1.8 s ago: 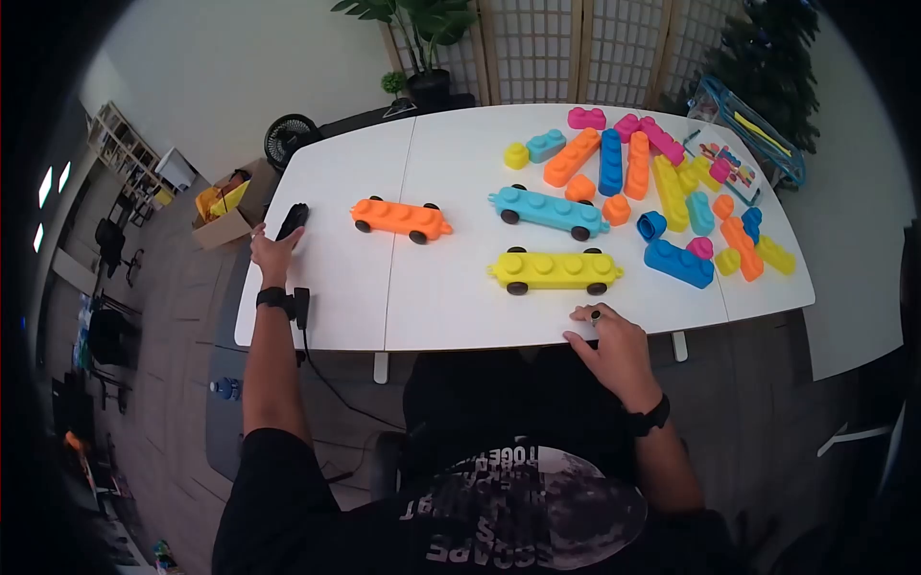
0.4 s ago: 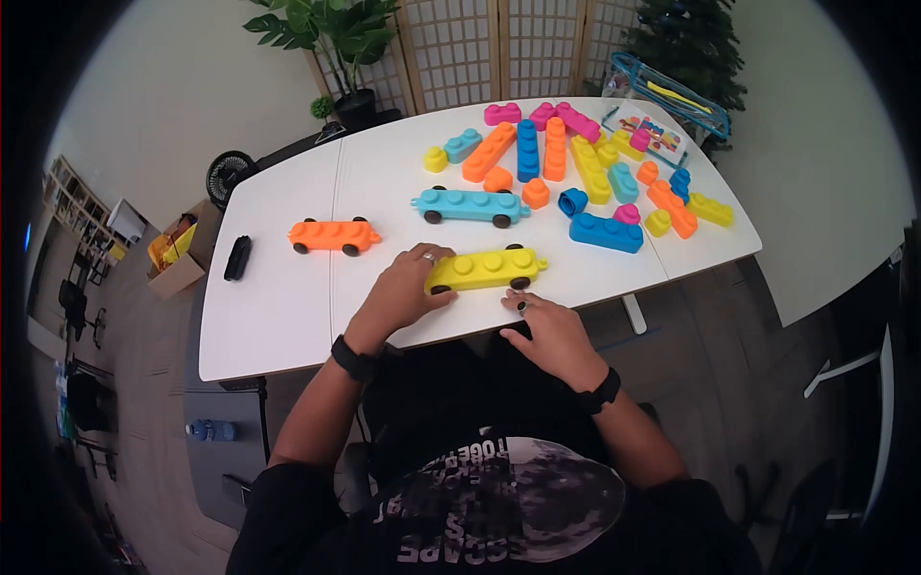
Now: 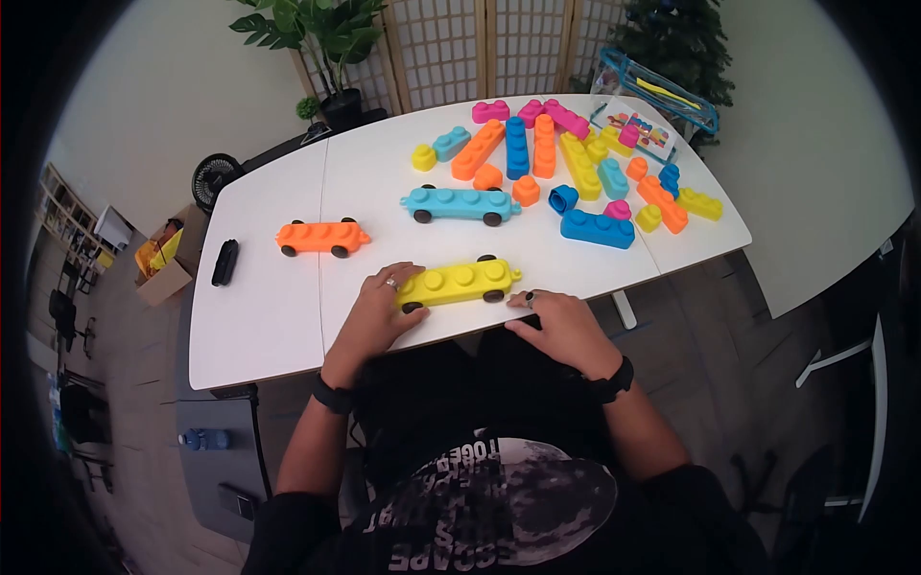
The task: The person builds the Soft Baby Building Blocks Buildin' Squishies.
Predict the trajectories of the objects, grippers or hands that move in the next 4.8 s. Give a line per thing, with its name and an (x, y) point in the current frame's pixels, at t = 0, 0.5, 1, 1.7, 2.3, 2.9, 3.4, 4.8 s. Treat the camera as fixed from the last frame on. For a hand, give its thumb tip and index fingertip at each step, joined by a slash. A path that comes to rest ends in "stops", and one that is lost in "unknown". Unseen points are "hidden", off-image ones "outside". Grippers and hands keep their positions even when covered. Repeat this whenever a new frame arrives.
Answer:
yellow wheeled base: (455, 283) (447, 289) (450, 289) (448, 288) (449, 288) (451, 289) (451, 286) (484, 284)
pink three-stud block: (567, 118) (567, 118) (567, 118) (567, 118) (567, 118) (567, 118) (562, 116) (505, 271)
left hand: (423, 313)/(418, 270) (421, 313)/(395, 276) (423, 318)/(397, 281) (422, 315)/(393, 281) (418, 312)/(394, 288) (423, 325)/(401, 289) (423, 322)/(400, 279) (440, 294)/(424, 214)
right hand: (513, 328)/(521, 309) (549, 298)/(551, 279) (634, 241)/(643, 233) (603, 219)/(598, 208) (598, 232)/(593, 222) (587, 244)/(593, 219) (559, 117)/(574, 99) (546, 287)/(514, 258)

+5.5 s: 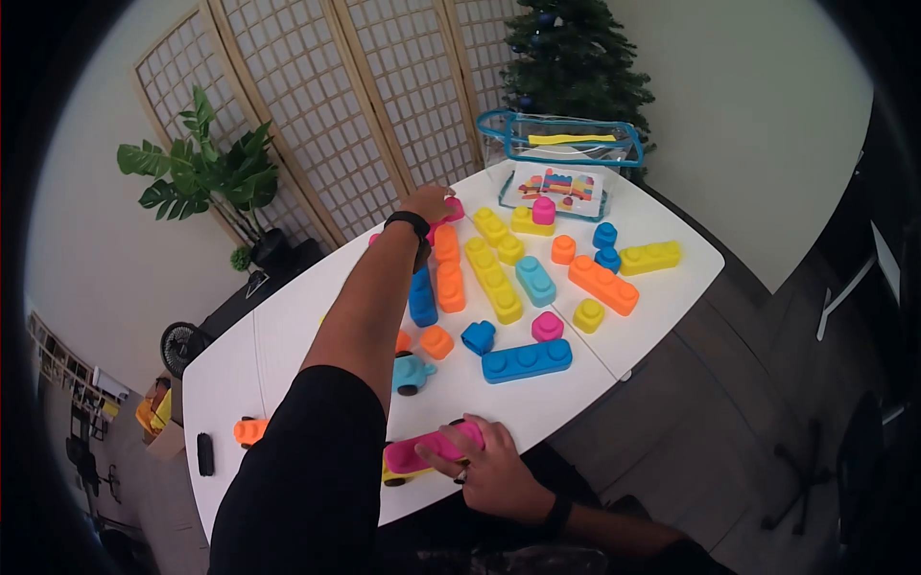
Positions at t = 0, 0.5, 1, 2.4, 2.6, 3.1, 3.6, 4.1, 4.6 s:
yellow wheeled base: (423, 466) (423, 465) (419, 473) (389, 475) (380, 482) (375, 482) (374, 478) (365, 480) (374, 487)
pink three-stud block: (432, 447) (439, 447) (420, 460) (380, 464) (372, 471) (362, 471) (363, 478) (368, 473) (365, 485)
pink single-stud block: (453, 210) (404, 203) (360, 480) (326, 479) (321, 480) (319, 475) (319, 475) (316, 480) (314, 488)
yellow single-stud block: (331, 326) (331, 326) (331, 326) (331, 326) (330, 328) (321, 449) (338, 465) stops
left hand: (455, 212)/(451, 195) (413, 226)/(406, 196) (391, 481)/(369, 445) (360, 485)/(343, 457) (355, 489)/(334, 458) (350, 483)/(329, 454) (350, 484)/(331, 455) (363, 486)/(333, 450) (359, 481)/(342, 455)
right hand: (467, 470)/(416, 447) (467, 469)/(426, 447) (463, 459)/(422, 441) (324, 340)/(315, 326) (336, 324)/(325, 317) (321, 450)/(324, 425) (347, 475)/(350, 462) (362, 479)/(356, 470) (349, 486)/(344, 460)

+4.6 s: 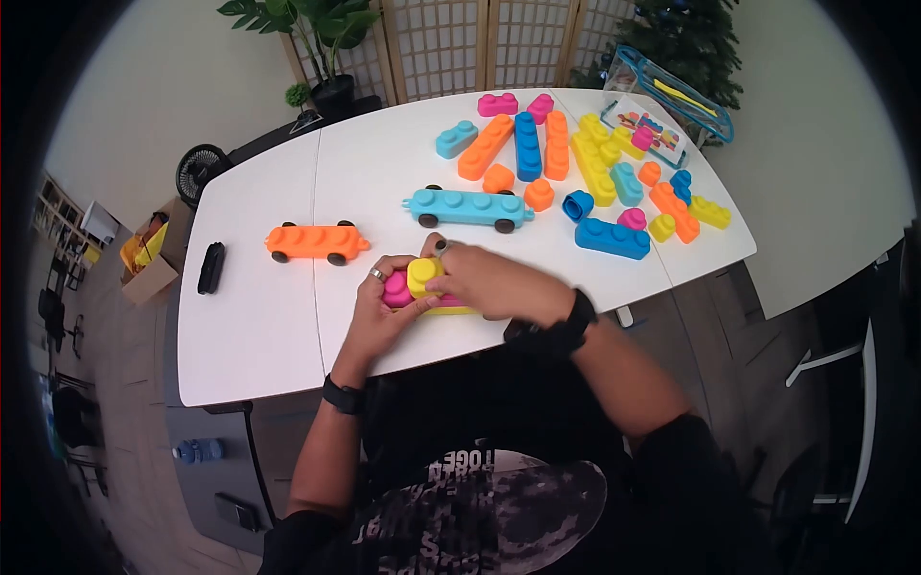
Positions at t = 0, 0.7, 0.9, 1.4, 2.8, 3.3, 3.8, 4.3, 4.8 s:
pink three-stud block: (452, 300) (448, 289) (448, 290) (454, 305) (471, 301) (470, 301) (471, 301) (473, 303) hidden
light blue two-stud block: (456, 139) (425, 130) (445, 214) (459, 279) (479, 279) (484, 277) (484, 278) (478, 292) (474, 294)
orange single-stud block: (498, 180) (498, 180) hidden hidden (463, 231) (461, 266) (460, 267) stops
orange single-stud block: (538, 194) (538, 194) (538, 194) (538, 194) (538, 194) (538, 194) (543, 186) (499, 266) (493, 272)
left hand: (436, 300)/(421, 269) (420, 306)/(400, 266) (415, 306)/(399, 268) (425, 305)/(412, 269) (448, 305)/(439, 265) (449, 305)/(440, 265) (448, 305)/(437, 265) (449, 307)/(440, 266) (464, 302)/(451, 243)
right hand: (430, 300)/(428, 272) (437, 135)/(424, 118) (454, 233)/(443, 193) (480, 305)/(461, 256) (477, 255)/(448, 198) (482, 303)/(456, 241) (554, 185)/(546, 170) (508, 272)/(502, 249) (486, 299)/(501, 247)

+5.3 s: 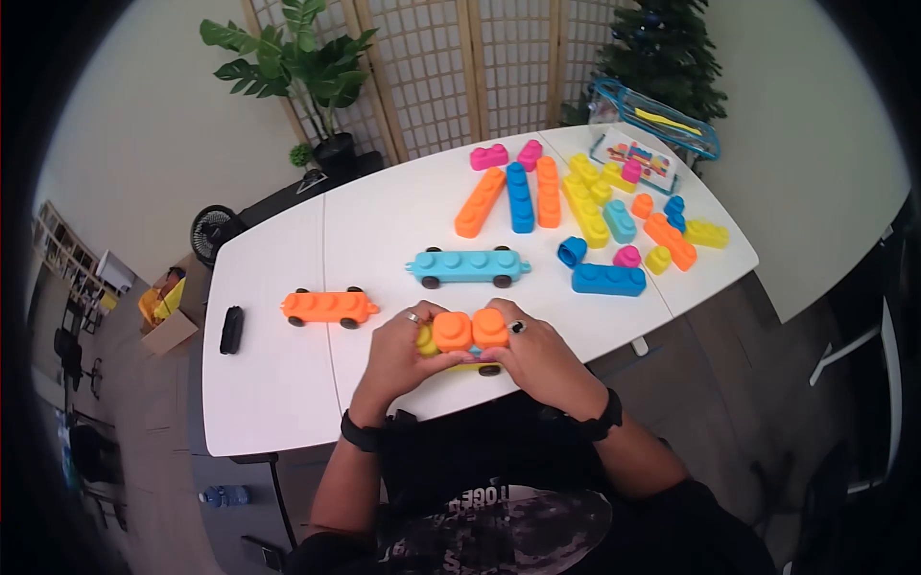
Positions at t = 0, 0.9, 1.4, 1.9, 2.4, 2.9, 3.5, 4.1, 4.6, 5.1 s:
yellow wheeled base: (463, 367) (424, 375) (373, 383) (355, 386) (365, 382) (386, 380) (392, 384) (406, 375) (410, 377) (397, 376)
pink three-stud block: hidden (434, 366) (381, 375) (363, 377) (373, 372) (397, 370) (403, 379) (425, 368) (426, 370) (410, 375)
yellow single-stud block: (426, 339) (386, 352) (331, 363) (311, 366) (319, 359) (340, 354) hidden hidden hidden hidden
light blue two-stud block: (475, 351) (429, 358) (374, 367) (354, 370) (363, 365) (392, 360) (399, 371) (415, 362) (417, 362) (407, 367)
orange single-stud block: (452, 331) (409, 336) (348, 349) (329, 353) (336, 345) (357, 342) (359, 351) (371, 339) stops
orange single-stud block: (489, 328) (444, 332) (379, 343) (358, 347) (367, 340) (392, 340) (397, 352) (401, 349) stops
light blue wheeled base: (468, 266) (468, 266) (456, 262) (464, 261) (468, 330) (500, 340) stops
dark blue single-stud block: (571, 252) (571, 252) (571, 252) (571, 252) (571, 252) (571, 252) (571, 252) (571, 252) (567, 250) (532, 262)
left hand: (467, 357)/(443, 322) (427, 375)/(397, 322) (371, 381)/(339, 340) (355, 384)/(321, 345) (360, 375)/(330, 333) (384, 376)/(352, 329) (342, 360)/(357, 327) (386, 322)/(380, 328) (393, 321)/(385, 329) (402, 323)/(389, 329)
right hand: (483, 354)/(491, 308) (487, 312)/(475, 279) (427, 277)/(413, 248) (448, 281)/(433, 244) (456, 359)/(419, 328) (485, 356)/(451, 339) (494, 361)/(454, 343) (493, 364)/(456, 339) (570, 249)/(579, 237) (525, 289)/(522, 238)

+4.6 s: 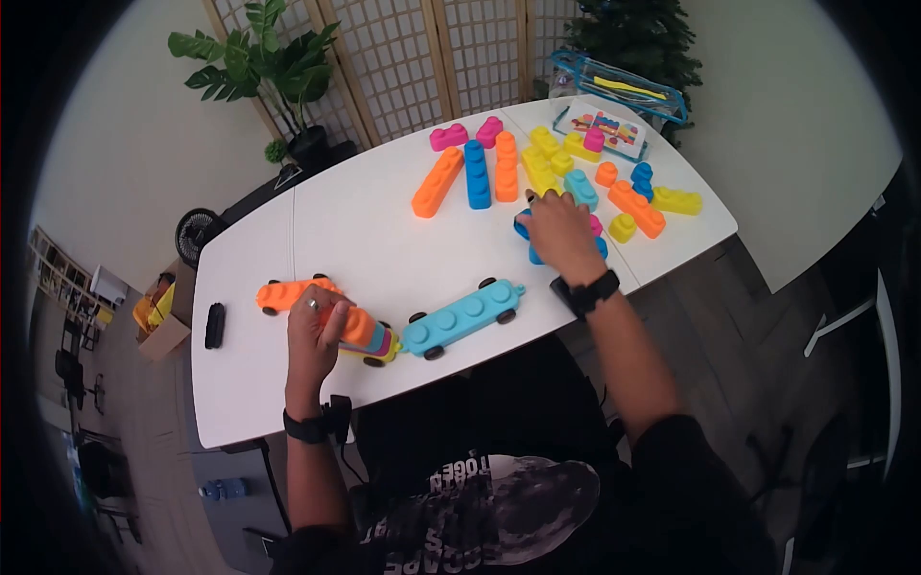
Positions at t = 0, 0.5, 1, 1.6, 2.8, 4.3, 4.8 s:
light blue wheeled base: (460, 318) (460, 318) (463, 317) (462, 320) (454, 336) stops
dark blue single-stud block: (524, 223) (482, 238) (416, 330) (413, 332) (475, 239) (485, 235) (485, 235)
orange four-stud block: (437, 181) (437, 181) (437, 181) (437, 181) (437, 181) (449, 320) (445, 319)
left hand: (346, 302)/(340, 311) (352, 303)/(343, 311) (351, 304)/(342, 308) (358, 313)/(338, 307) (369, 337)/(330, 307) (360, 337)/(324, 310) (368, 333)/(331, 308)
right hand: (522, 222)/(532, 209) (474, 264)/(467, 214) (417, 357)/(400, 319) (417, 356)/(407, 322) (482, 246)/(474, 217) (473, 309)/(453, 294) (473, 327)/(448, 295)

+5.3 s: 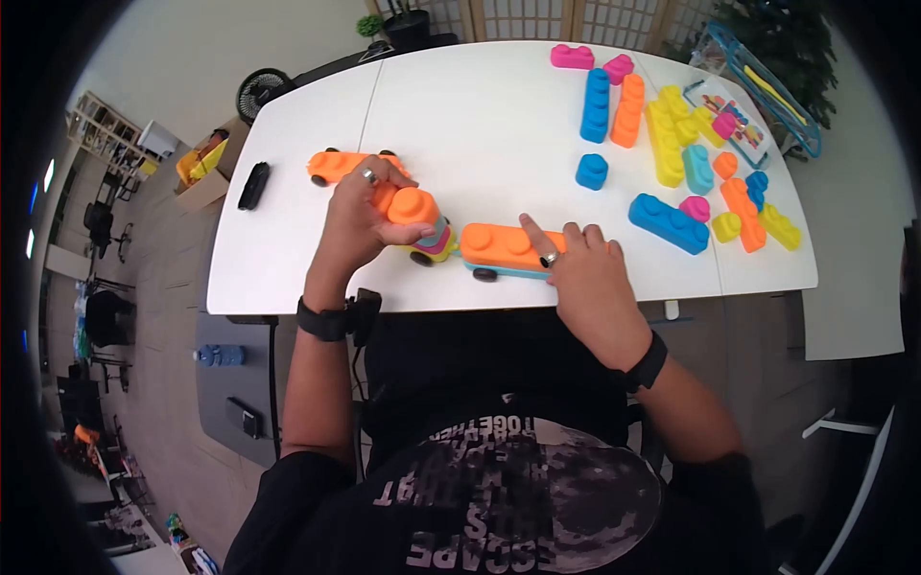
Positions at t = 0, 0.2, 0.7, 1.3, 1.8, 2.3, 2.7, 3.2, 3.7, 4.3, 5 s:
yellow wheeled base: (427, 254) (429, 253) (413, 253) (398, 253) (412, 251) (427, 250) (428, 248) (430, 248) (410, 252) (418, 252) (426, 249)
dark blue single-stud block: (591, 171) (591, 171) (589, 169) (510, 192) (478, 236) stops
yellow three-stud block: (780, 227) (780, 227) (780, 227) (780, 227) (780, 227) (780, 227) (780, 227) (776, 223) (595, 212) (550, 235) (572, 229)
right hand: (571, 273)/(529, 219) (567, 274)/(531, 218) (580, 192)/(579, 144) (509, 210)/(505, 177) (489, 250)/(480, 212) (648, 211)/(673, 202) (674, 250)/(675, 210) (779, 235)/(781, 204) (605, 247)/(587, 181) (574, 261)/(532, 208) (481, 254)/(489, 208)

